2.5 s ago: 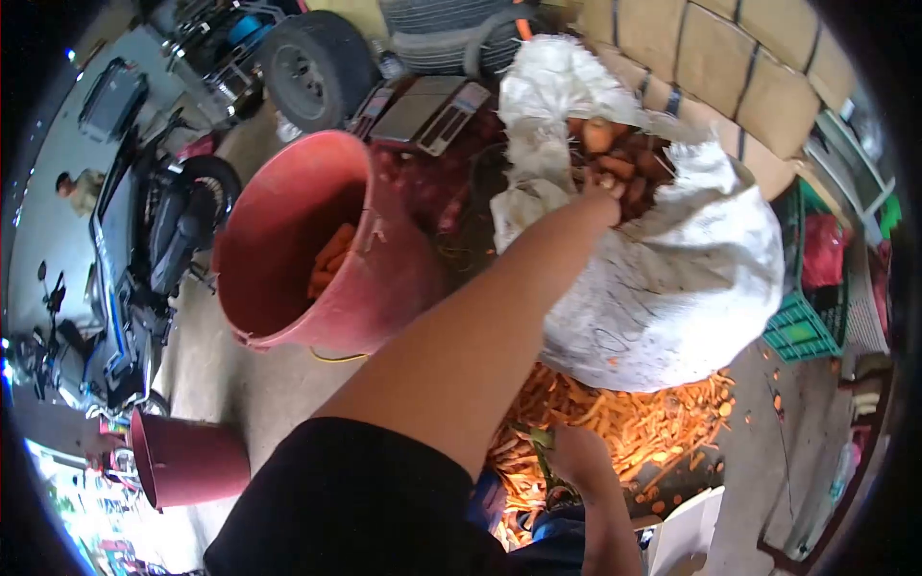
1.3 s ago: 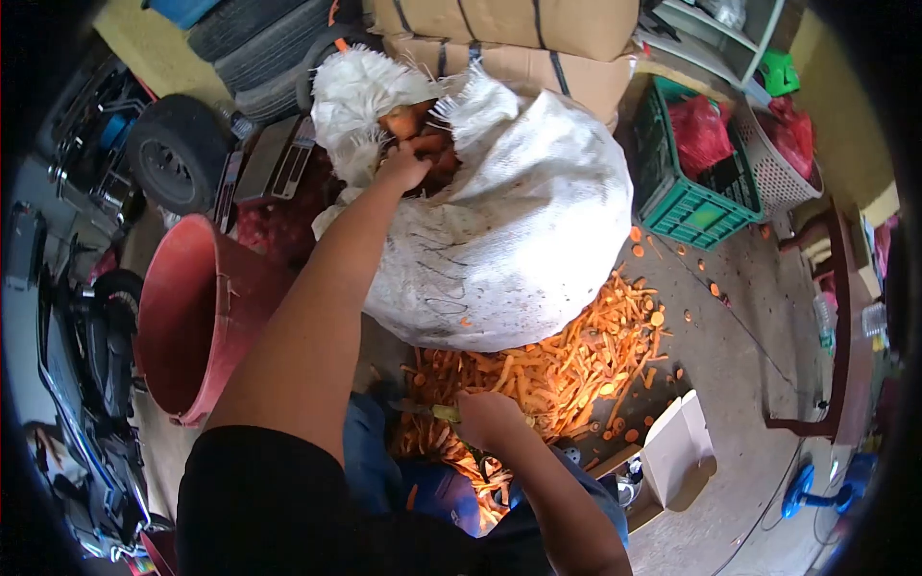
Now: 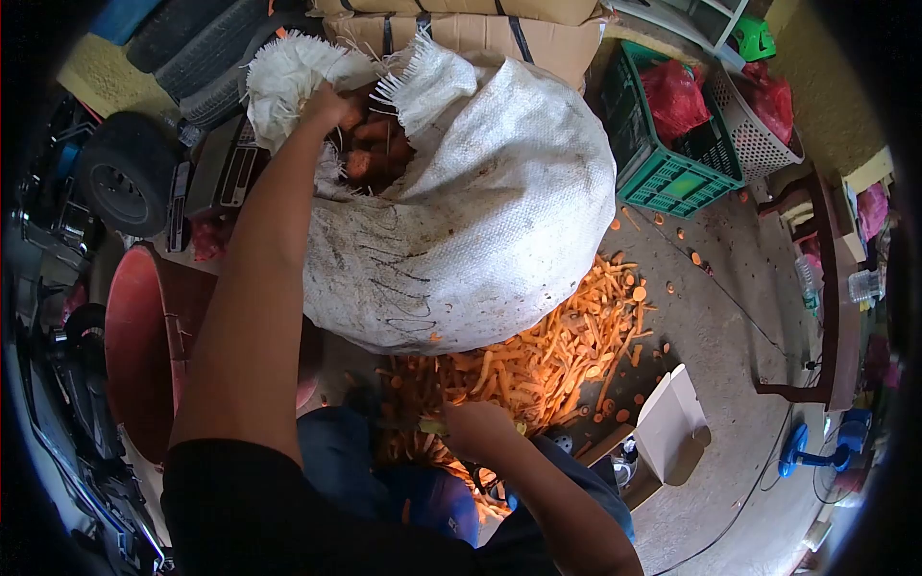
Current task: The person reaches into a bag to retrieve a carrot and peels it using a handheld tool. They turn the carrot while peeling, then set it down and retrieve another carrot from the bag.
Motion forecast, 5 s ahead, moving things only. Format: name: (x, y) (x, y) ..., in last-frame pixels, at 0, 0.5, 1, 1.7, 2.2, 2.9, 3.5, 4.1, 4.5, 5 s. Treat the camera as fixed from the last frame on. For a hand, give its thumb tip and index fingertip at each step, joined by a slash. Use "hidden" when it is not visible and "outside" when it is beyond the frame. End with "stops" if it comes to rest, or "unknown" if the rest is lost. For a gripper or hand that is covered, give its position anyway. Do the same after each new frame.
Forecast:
large orange carrot: (350, 112) (342, 109) (254, 263) (291, 449) (341, 438) (356, 431) (328, 433) (342, 408) (341, 403) (346, 402)
green grater-style peeler: hidden hidden (437, 456) (455, 440) (490, 419) (477, 422) hidden hidden hidden hidden
knife with yellow-green handle: (421, 423) (411, 424) (391, 418) (424, 396) (572, 377) (561, 417) outside outside outside outside
left hand: (350, 98)/(332, 89) (346, 110)/(320, 90) (212, 295)/(233, 274) (250, 475)/(332, 454) (314, 423)/(373, 445) (317, 403)/(377, 414) (298, 410)/(349, 418) (300, 384)/(357, 391) (301, 376)/(356, 383) (307, 373)/(360, 386)
right hand: (451, 428)/(454, 420) (440, 429)/(444, 418) (414, 431)/(419, 413) (439, 407)/(449, 391) (515, 388)/(524, 367) (519, 398)/(498, 384) unknown

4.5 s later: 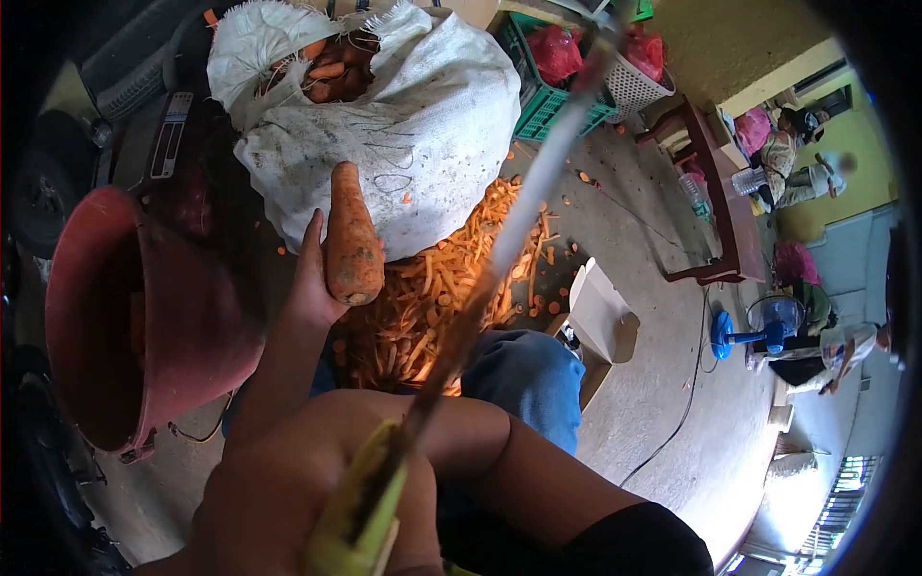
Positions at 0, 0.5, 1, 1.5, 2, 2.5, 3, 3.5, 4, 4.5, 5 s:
large orange carrot: (351, 238) (354, 239) (353, 240) (353, 241) (372, 275) (354, 241) (353, 240) (355, 242) (352, 239) (376, 249) (410, 293)
green grater-style peeler: hidden hidden hidden hidden hidden hidden hidden hidden (445, 216) (408, 236) (459, 196)
knife with yellow-green handle: (458, 346) (532, 347) (417, 332) (550, 386) (317, 290) (540, 351) (554, 384) (419, 452) (515, 138) (484, 172) (506, 170)
left hand: (316, 212)/(363, 218) (318, 214)/(365, 224) (315, 216)/(362, 225) (317, 215)/(363, 224) (318, 217)/(366, 227) (321, 215)/(367, 225) (307, 215)/(360, 216) (319, 214)/(366, 224) (326, 218)/(365, 219) (360, 231)/(396, 224) (395, 248)/(423, 262)
right hand: outside outside outside outside outside outside outside outside (461, 162)/(448, 174) (433, 182)/(426, 190) (479, 169)/(475, 180)

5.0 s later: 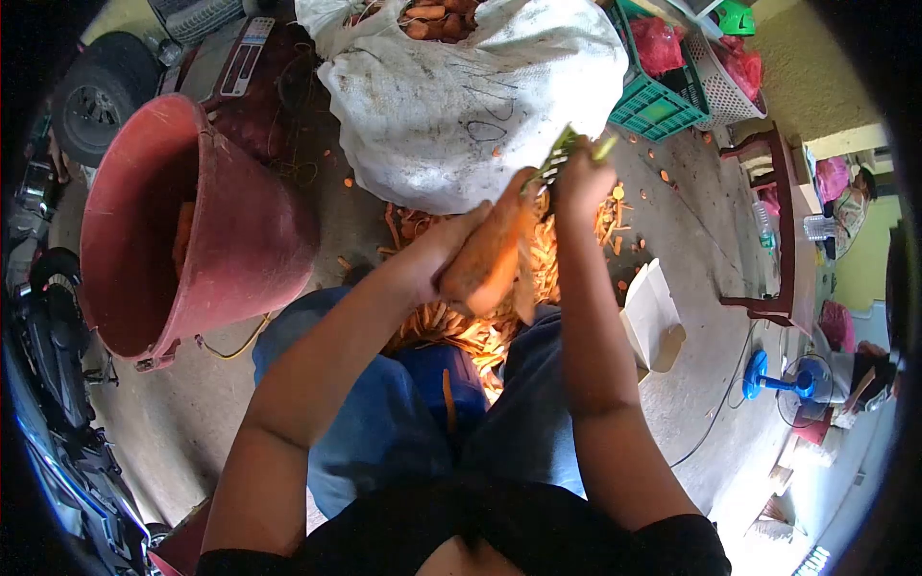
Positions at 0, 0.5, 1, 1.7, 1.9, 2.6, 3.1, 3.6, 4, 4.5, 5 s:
large orange carrot: (490, 248) (480, 252) (439, 196) (478, 251) (479, 261) (442, 200) (480, 257) (442, 204) (461, 228) (459, 225) (441, 193)
green grater-style peeler: (555, 161) (602, 165) (478, 183) (574, 157) (597, 162) (470, 188) (591, 154) (488, 172) (500, 168) (568, 153) (471, 185)
knife with yellow-green handle: (606, 147) (659, 169) (568, 129) (631, 151) (657, 164) (542, 128) (646, 156) (580, 124) (561, 141) (640, 143) (552, 124)
left hand: (485, 197)/(510, 219) (471, 208)/(496, 231) (433, 159)/(465, 162) (486, 202)/(505, 224) (484, 209)/(496, 228) (441, 171)/(467, 176) (479, 214)/(494, 230) (444, 160)/(474, 169) (457, 177)/(482, 191) (455, 176)/(477, 197) (435, 156)/(473, 160)
right hand: (581, 139)/(574, 149) (640, 150)/(621, 153) (515, 132)/(502, 141) (605, 137)/(598, 144) (635, 143)/(618, 146) (504, 135)/(499, 141) (629, 141)/(615, 149) (531, 126)/(515, 133) (541, 131)/(529, 139) (608, 124)/(592, 127) (506, 129)/(498, 136)

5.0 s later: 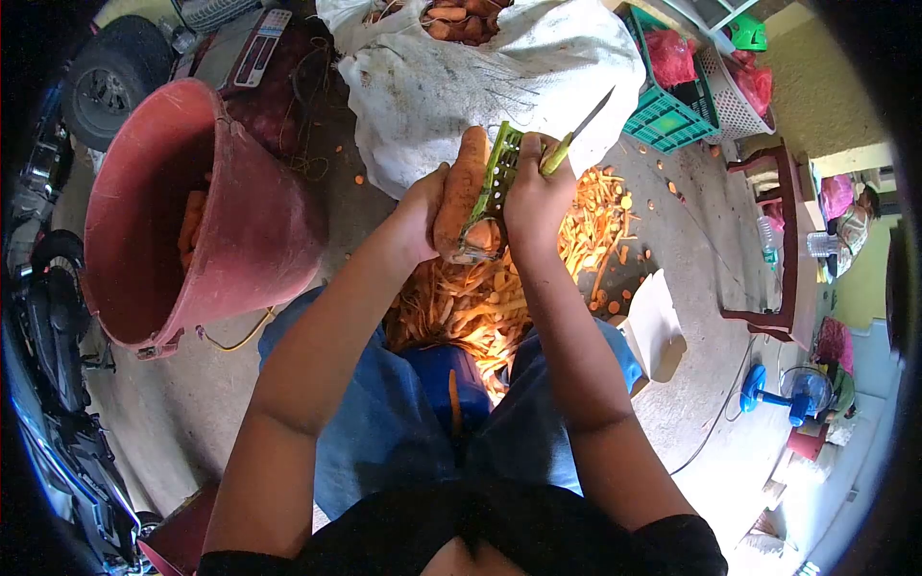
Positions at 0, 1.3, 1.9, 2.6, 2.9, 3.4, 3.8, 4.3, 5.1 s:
large orange carrot: (461, 194) (470, 193) (500, 257) (468, 191) (503, 260) (480, 216) (468, 197) (490, 244) (505, 282)
green grater-style peeler: (493, 187) (500, 186) (613, 167) (492, 188) (569, 161) (565, 160) (496, 191) (605, 161) (610, 163)
knife with yellow-green handle: (575, 132) (562, 150) (668, 167) (554, 150) (621, 146) (630, 149) (560, 146) (667, 160) (665, 162)
left hand: (457, 157)/(493, 163) (466, 156)/(496, 172) (507, 215)/(519, 234) (459, 161)/(494, 167) (505, 211)/(520, 231) (483, 176)/(502, 189) (466, 165)/(497, 173) (508, 207)/(520, 225) (515, 222)/(529, 243)
right hand: (530, 134)/(521, 140) (539, 137)/(533, 147) (651, 150)/(637, 158) (530, 136)/(525, 144) (603, 138)/(597, 148) (601, 131)/(587, 137) (533, 140)/(527, 148) (644, 142)/(631, 145) (643, 148)/(631, 153)

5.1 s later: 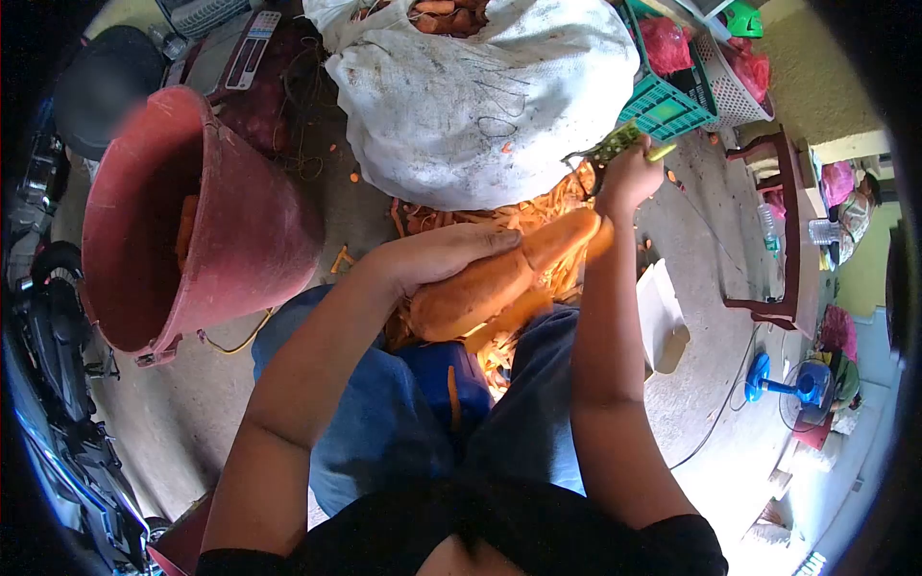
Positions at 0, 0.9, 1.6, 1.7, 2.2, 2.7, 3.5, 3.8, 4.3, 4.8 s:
large orange carrot: (498, 278) (478, 248) (454, 184) (457, 187) (486, 242) (459, 189) (490, 252) (471, 202) (459, 198) (447, 208)
green grater-style peeler: (605, 153) (539, 157) (486, 177) (482, 183) (609, 152) (484, 182) (605, 146) (606, 152) (565, 157) (545, 161)
knife with yellow-green handle: (661, 150) (602, 139) (570, 128) (558, 127) (670, 156) (573, 125) (665, 148) (668, 149) (636, 136) (625, 125)
left hand: (506, 216)/(522, 237) (488, 187)/(506, 205) (445, 149)/(475, 156) (449, 152)/(482, 155) (490, 192)/(509, 226) (453, 160)/(487, 169) (495, 199)/(512, 232) (471, 166)/(503, 193) (481, 207)/(472, 183) (459, 165)/(468, 181)
right hand: (639, 136)/(626, 142) (583, 126)/(575, 131) (531, 126)/(519, 134) (520, 126)/(514, 133) (648, 134)/(636, 139) (522, 125)/(513, 132) (638, 132)/(629, 136) (648, 128)/(633, 130) (610, 118)/(592, 127) (580, 119)/(570, 123)

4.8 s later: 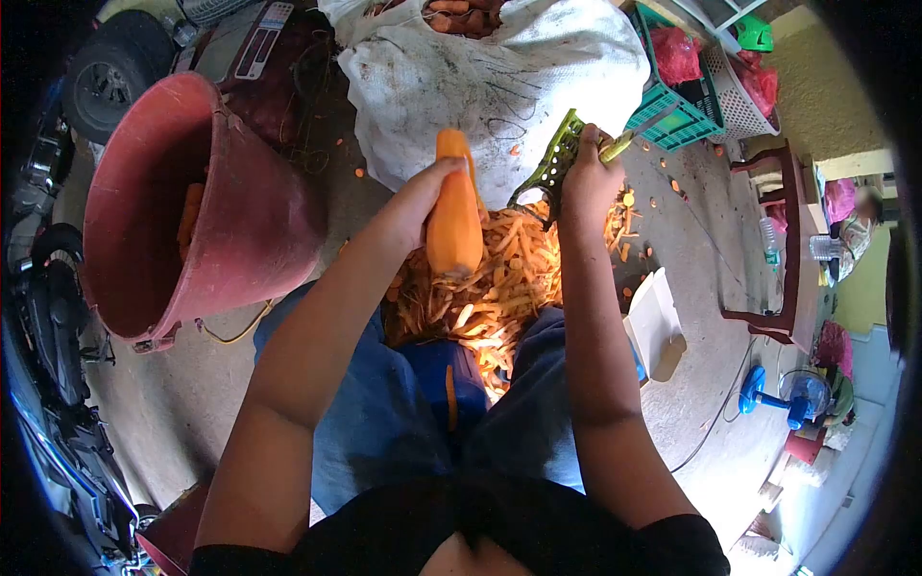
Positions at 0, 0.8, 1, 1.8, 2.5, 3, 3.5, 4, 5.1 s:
large orange carrot: (454, 207) (492, 263) (496, 267) (475, 193) (477, 229) (475, 207) (474, 203) (469, 195) (466, 196)
green grater-style peeler: (553, 166) (566, 160) (620, 166) (502, 193) (612, 167) (573, 171) (553, 177) (499, 194) (532, 172)
knife with yellow-green handle: (634, 134) (625, 148) (676, 170) (569, 151) (670, 165) (651, 148) (639, 146) (587, 155) (627, 143)
left hand: (468, 165)/(476, 182) (507, 210)/(521, 235) (516, 216)/(529, 227) (470, 160)/(495, 176) (484, 183)/(503, 217) (478, 175)/(492, 184) (470, 164)/(498, 179) (468, 166)/(503, 175) (457, 160)/(487, 178)
right hand: (591, 126)/(580, 130) (603, 132)/(597, 142) (657, 148)/(645, 154) (537, 143)/(531, 150) (652, 143)/(635, 148) (614, 135)/(597, 140) (596, 137)/(579, 142) (539, 145)/(527, 153) (576, 130)/(563, 138)

